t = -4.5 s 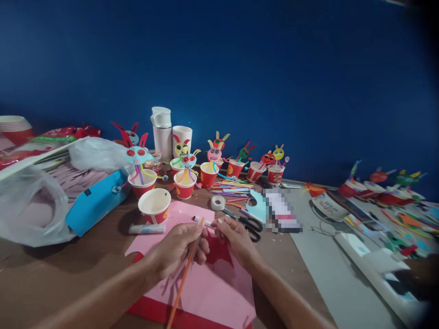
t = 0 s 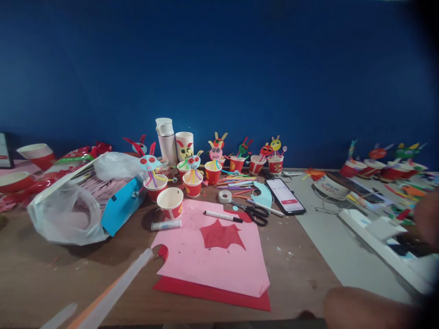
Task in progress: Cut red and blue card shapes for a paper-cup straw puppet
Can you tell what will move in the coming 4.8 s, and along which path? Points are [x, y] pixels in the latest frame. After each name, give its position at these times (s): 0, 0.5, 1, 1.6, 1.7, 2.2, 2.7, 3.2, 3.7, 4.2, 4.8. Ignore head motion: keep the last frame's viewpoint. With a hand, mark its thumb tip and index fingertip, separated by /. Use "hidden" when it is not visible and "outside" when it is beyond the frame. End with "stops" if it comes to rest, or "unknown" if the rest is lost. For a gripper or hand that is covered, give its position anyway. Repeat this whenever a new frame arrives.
roll of clear tape: [225, 196] [225, 196] [225, 196] [225, 196] [225, 196] [225, 196] [224, 196] [222, 193] [224, 205] [223, 213] [222, 216]

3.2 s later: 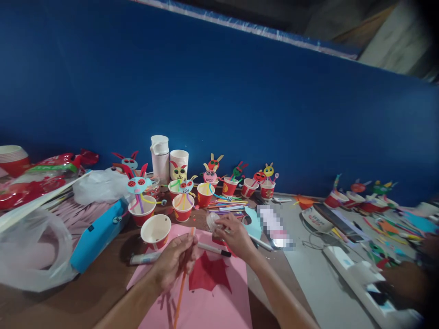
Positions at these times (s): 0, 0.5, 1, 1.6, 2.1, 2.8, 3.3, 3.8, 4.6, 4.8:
bundle of orange and pale straws: [183, 279] [182, 279] [181, 275] [182, 274] [189, 275] [191, 265] [192, 268] [195, 266] [190, 271] [188, 271]
roll of clear tape: [213, 221] [214, 240] [213, 250] [212, 253] [217, 247] [216, 270] [214, 274] [210, 273] [227, 265] [233, 264]
left hand: [194, 236]/[196, 245] [197, 236]/[195, 248] [203, 241]/[199, 242] [201, 239]/[196, 245] [207, 245]/[204, 251] [215, 240]/[209, 246] [221, 247]/[213, 256] [228, 251]/[220, 260] [219, 244]/[220, 242] [217, 243]/[218, 242]
right hand: [219, 229]/[215, 224] [223, 249]/[218, 245] [219, 259]/[215, 255] [221, 261]/[216, 258] [223, 251]/[224, 255] [220, 258]/[215, 261] [216, 270]/[211, 262] [225, 260]/[216, 257] [229, 248]/[225, 254] [235, 243]/[230, 249]

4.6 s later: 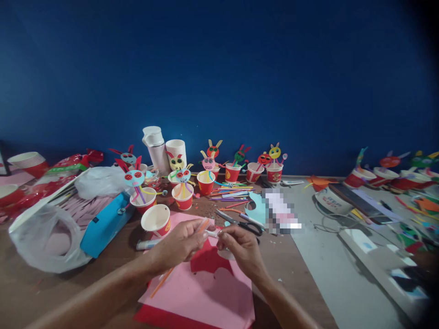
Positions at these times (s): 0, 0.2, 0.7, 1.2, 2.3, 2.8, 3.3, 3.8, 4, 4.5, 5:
bundle of orange and pale straws: [180, 258] [178, 258] [184, 269] [190, 258] [195, 247] [201, 242] [201, 242] [174, 276] [176, 277] [178, 274] [180, 279]
roll of clear tape: [224, 249] [230, 248] hidden hidden hidden hidden hidden [221, 265] [222, 267] [222, 270] [227, 275]
left hand: [209, 231]/[213, 229] [207, 230]/[211, 229] [215, 241]/[212, 248] [205, 254]/[215, 252] [207, 235]/[207, 251] [205, 239]/[208, 251] [211, 234]/[206, 246] [212, 237]/[215, 248] [213, 237]/[216, 247] [215, 240]/[215, 256] [217, 256]/[215, 271]
right hand: [222, 234]/[219, 240] [228, 229]/[225, 235] [218, 238]/[213, 244] [213, 239]/[209, 244] [213, 237]/[211, 247] [213, 239]/[207, 240] [216, 239]/[212, 240] [218, 245]/[212, 246] [219, 246]/[213, 247] [220, 248]/[216, 249] [218, 260]/[215, 243]

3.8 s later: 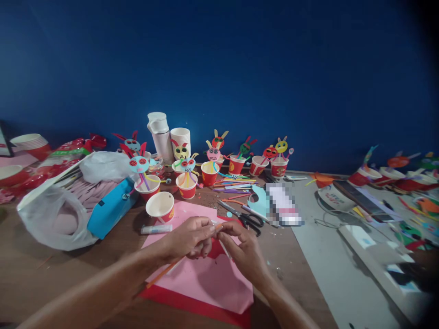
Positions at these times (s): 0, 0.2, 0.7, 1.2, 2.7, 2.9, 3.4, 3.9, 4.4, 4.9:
bundle of orange and pale straws: [180, 259] [181, 260] [184, 257] [186, 262] [205, 246] [209, 241] [208, 233] [210, 229] [209, 235] [185, 256]
roll of clear tape: [226, 251] [226, 253] [226, 255] [232, 260] [234, 261] [232, 259] [221, 242] [223, 252] [227, 256] [225, 257]
left hand: [217, 224]/[220, 235] [218, 224]/[221, 234] [221, 227]/[220, 242] [223, 243]/[220, 256] [221, 242]/[227, 234] [220, 236]/[228, 232] [217, 229]/[222, 231] [215, 228]/[217, 232] [215, 235]/[220, 241] [217, 245]/[217, 251]
right hand: [223, 232]/[217, 233] [224, 233]/[217, 234] [224, 235]/[221, 236] [223, 247]/[221, 230] [226, 238]/[223, 237] [226, 237]/[222, 235] [228, 233]/[221, 227] [224, 236]/[219, 233] [224, 237]/[220, 240] [222, 240]/[219, 239]

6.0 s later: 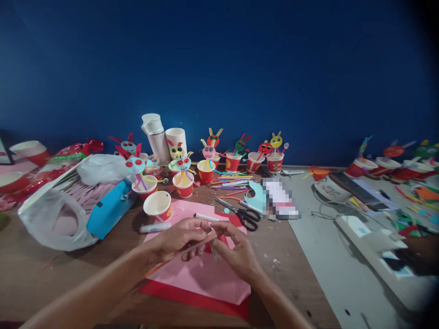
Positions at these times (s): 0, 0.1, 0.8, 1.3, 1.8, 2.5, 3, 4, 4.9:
bundle of orange and pale straws: [180, 253] [181, 253] [200, 242] [195, 238] [198, 233] [194, 239] [192, 247] [186, 253] [177, 258]
roll of clear tape: [215, 250] [215, 250] [214, 248] [211, 245] [210, 241] [213, 236] [216, 239] [215, 243] [210, 247]
left hand: [210, 234]/[216, 234] [210, 235]/[215, 236] [210, 238]/[215, 240] [207, 230]/[216, 229] [205, 225]/[213, 226] [209, 229]/[214, 234] [209, 233]/[213, 241] [211, 232]/[213, 237] [209, 235]/[208, 235]
right hand: [215, 239]/[211, 226] [214, 240]/[210, 229] [215, 237]/[212, 227] [215, 239]/[218, 217] [215, 237]/[212, 232] [216, 238]/[212, 230] [216, 237]/[213, 235] [215, 239]/[212, 240] [214, 244]/[208, 224]

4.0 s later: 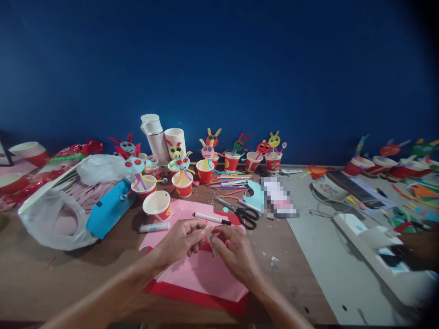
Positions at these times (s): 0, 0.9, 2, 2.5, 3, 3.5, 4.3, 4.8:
bundle of orange and pale straws: [185, 250] [176, 255] [181, 259] [196, 243] [195, 242] [179, 248] [180, 249] [185, 254]
roll of clear tape: [213, 240] [208, 244] [214, 251] [214, 254] [215, 244] [213, 237] [209, 232] [215, 231]
left hand: [210, 230]/[212, 235] [207, 233]/[207, 233] [211, 240]/[208, 242] [210, 239]/[206, 247] [212, 232]/[210, 240] [208, 223]/[208, 228] [207, 221]/[207, 227] [209, 226]/[209, 232]
right hand: [214, 237]/[210, 238] [213, 242]/[206, 222] [211, 239]/[211, 240] [212, 236]/[215, 240] [216, 226]/[210, 223] [216, 229]/[214, 225] [209, 236]/[208, 224] [214, 233]/[213, 226]

